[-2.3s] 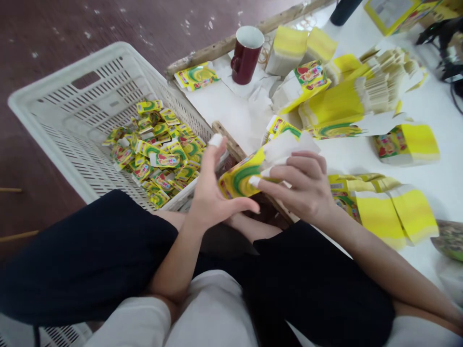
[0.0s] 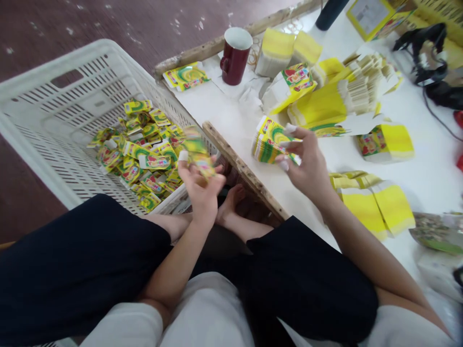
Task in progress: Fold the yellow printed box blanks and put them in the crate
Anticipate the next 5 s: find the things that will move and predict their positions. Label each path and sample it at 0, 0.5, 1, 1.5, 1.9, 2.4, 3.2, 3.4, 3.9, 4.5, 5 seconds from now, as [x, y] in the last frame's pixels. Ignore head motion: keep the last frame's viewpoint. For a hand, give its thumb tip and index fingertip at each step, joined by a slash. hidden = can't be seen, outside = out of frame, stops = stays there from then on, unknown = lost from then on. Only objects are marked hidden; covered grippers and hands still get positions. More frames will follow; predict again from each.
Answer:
yellow printed box blank: [276, 136] [285, 135] [213, 185] [219, 180] [238, 180] [248, 195] [242, 183] [249, 186] [152, 173] hidden hidden
yellow printed box blank: hidden hidden [276, 140] [276, 140] [276, 140] [276, 140] [276, 140] [276, 140] [280, 138] [210, 171] [207, 179]
left hand: [219, 174]/[199, 151] [233, 169]/[226, 165] [210, 182]/[228, 174] [217, 179]/[217, 174] [224, 202]/[202, 140] [254, 204]/[246, 179] [241, 200]/[240, 167] [251, 204]/[248, 172] [209, 159]/[210, 157] [216, 171]/[228, 155] [202, 173]/[207, 151]
right hand: [271, 163]/[283, 136] [286, 155]/[300, 149] [236, 208]/[243, 190] [243, 189]/[244, 188] [270, 182]/[258, 186] [242, 189]/[227, 174] [256, 194]/[244, 189] [254, 200]/[247, 183] [283, 154]/[295, 151] [241, 201]/[247, 194] [243, 196]/[246, 192]

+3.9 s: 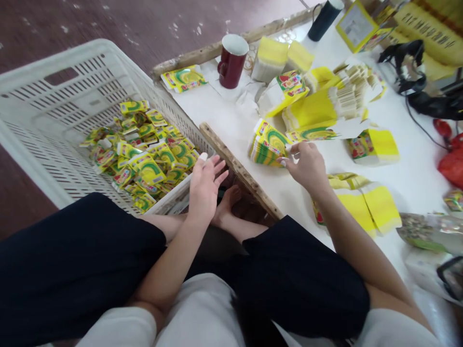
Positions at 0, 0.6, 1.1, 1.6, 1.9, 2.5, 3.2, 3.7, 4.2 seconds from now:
yellow printed box blank: [275, 140] [206, 169] [204, 177] [212, 176] [235, 167] [246, 190] [237, 180] [239, 174] [157, 158]
left hand: [206, 159]/[207, 157] [213, 169]/[224, 155] [198, 171]/[203, 151] [206, 174]/[214, 168] [203, 169]/[203, 151] [253, 199]/[242, 169] [243, 194]/[233, 168] [244, 187]/[228, 161] [214, 162]/[215, 164]
right hand: [278, 156]/[289, 153] [237, 200]/[243, 193] [239, 194]/[241, 190] [231, 197]/[234, 185] [261, 171]/[255, 173] [243, 178]/[231, 162] [251, 186]/[235, 171] [248, 184]/[249, 159] [279, 154]/[291, 151]

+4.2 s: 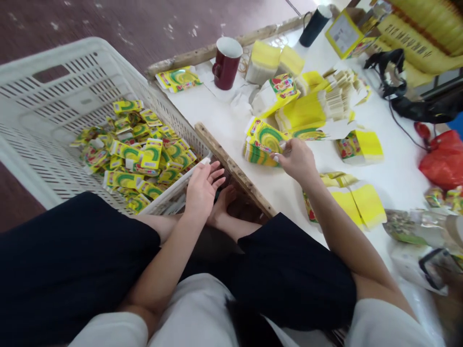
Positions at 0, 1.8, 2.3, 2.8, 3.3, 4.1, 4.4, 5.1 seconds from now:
yellow printed box blank: [268, 138] [234, 180] [239, 190] [235, 174] [238, 179] [156, 165] stops
yellow printed box blank: hidden [262, 137] [262, 137] [262, 137] [262, 137] [248, 152] [212, 177] [202, 178]
left hand: [209, 160]/[210, 163] [247, 192]/[229, 163] [245, 198]/[237, 168] [231, 188]/[227, 165] [240, 193]/[230, 167] [231, 172]/[234, 167] [217, 174]/[230, 162] [195, 178]/[224, 173]

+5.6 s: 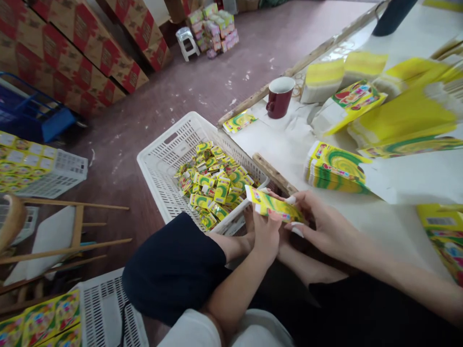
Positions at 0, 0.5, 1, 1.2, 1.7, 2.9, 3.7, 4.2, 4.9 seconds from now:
yellow printed box blank: [275, 205] [293, 195] [294, 208] [302, 211] [307, 216] hidden hidden hidden hidden
yellow printed box blank: [339, 164] [339, 164] [339, 164] [339, 164] [339, 164] [339, 161] [268, 204] [265, 205] [279, 195]
right hand: [292, 225]/[286, 212] [327, 199]/[309, 198] unknown

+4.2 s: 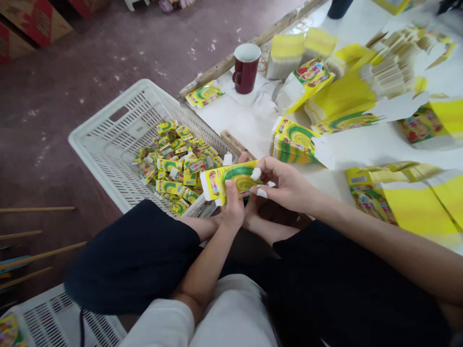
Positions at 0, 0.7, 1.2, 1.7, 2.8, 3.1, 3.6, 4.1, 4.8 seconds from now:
yellow printed box blank: [231, 180] [245, 169] [254, 180] [258, 182] [181, 166] hidden hidden hidden hidden
yellow printed box blank: [297, 137] [297, 137] [297, 137] [297, 137] [297, 137] [298, 136] [242, 178] [232, 188] [257, 182]
right hand: [254, 189]/[259, 179] [271, 174]/[263, 175] [265, 175]/[278, 129] [258, 187]/[240, 169] [302, 148]/[321, 142] [298, 153]/[320, 149] [270, 195]/[266, 193] [246, 208]/[250, 190] [284, 175]/[269, 179]

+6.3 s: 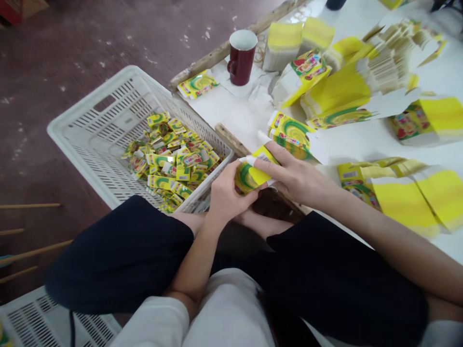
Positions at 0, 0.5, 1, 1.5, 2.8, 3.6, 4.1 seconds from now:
yellow printed box blank: [255, 170] [221, 151] hidden hidden hidden hidden hidden
yellow printed box blank: [292, 132] [292, 132] [296, 131] [228, 176] [247, 167] [255, 182] [252, 173]
left hand: [258, 189]/[247, 162] [233, 167]/[219, 149] [233, 161]/[231, 161] [225, 172]/[235, 158] [223, 165]/[228, 161] [265, 192]/[249, 168] [254, 189]/[242, 162]
right hand: [270, 177]/[250, 165] [272, 163]/[279, 138] [295, 146]/[316, 142] [260, 187]/[258, 179] [268, 171]/[264, 172] [255, 172]/[245, 179] [265, 177]/[242, 167]

